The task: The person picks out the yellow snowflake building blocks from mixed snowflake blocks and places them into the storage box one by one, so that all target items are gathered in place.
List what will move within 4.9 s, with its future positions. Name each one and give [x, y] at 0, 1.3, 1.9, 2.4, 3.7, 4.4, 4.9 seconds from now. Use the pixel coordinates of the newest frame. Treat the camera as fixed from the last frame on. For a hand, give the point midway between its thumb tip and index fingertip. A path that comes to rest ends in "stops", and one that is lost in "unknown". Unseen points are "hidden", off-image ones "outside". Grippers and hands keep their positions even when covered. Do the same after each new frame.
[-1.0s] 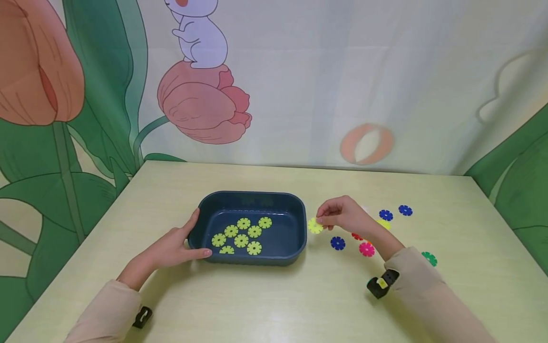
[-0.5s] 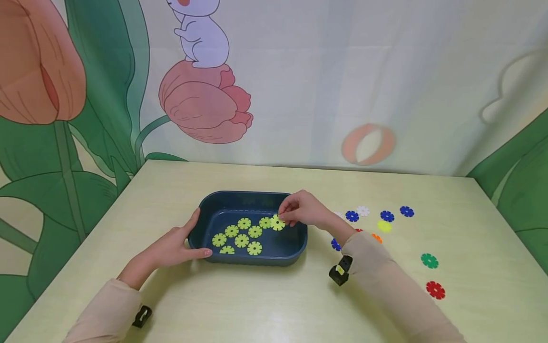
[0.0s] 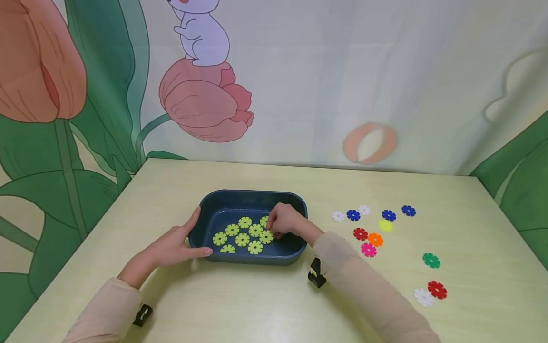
yellow snowflake block: [386, 226] hidden hidden [385, 225] [372, 227] [372, 224] [343, 210]
blue snowflake block: [389, 215] [389, 215] [389, 215] [389, 215] [386, 218] [381, 219] [377, 220]
right hand: [270, 226] [320, 209] [352, 213] [372, 215] [366, 221] [365, 215] [339, 202]

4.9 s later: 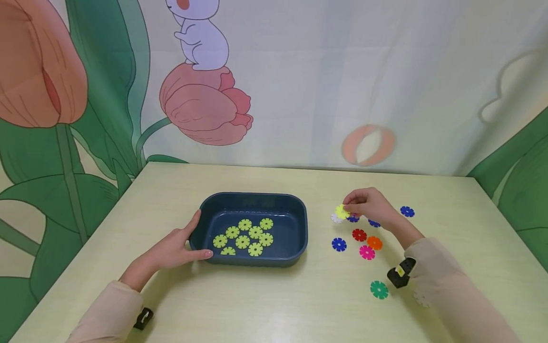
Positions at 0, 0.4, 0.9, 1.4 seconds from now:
yellow snowflake block: [342, 212] [309, 207] [276, 212] [275, 229]
right hand: [338, 203] [308, 200] [278, 205] [279, 219]

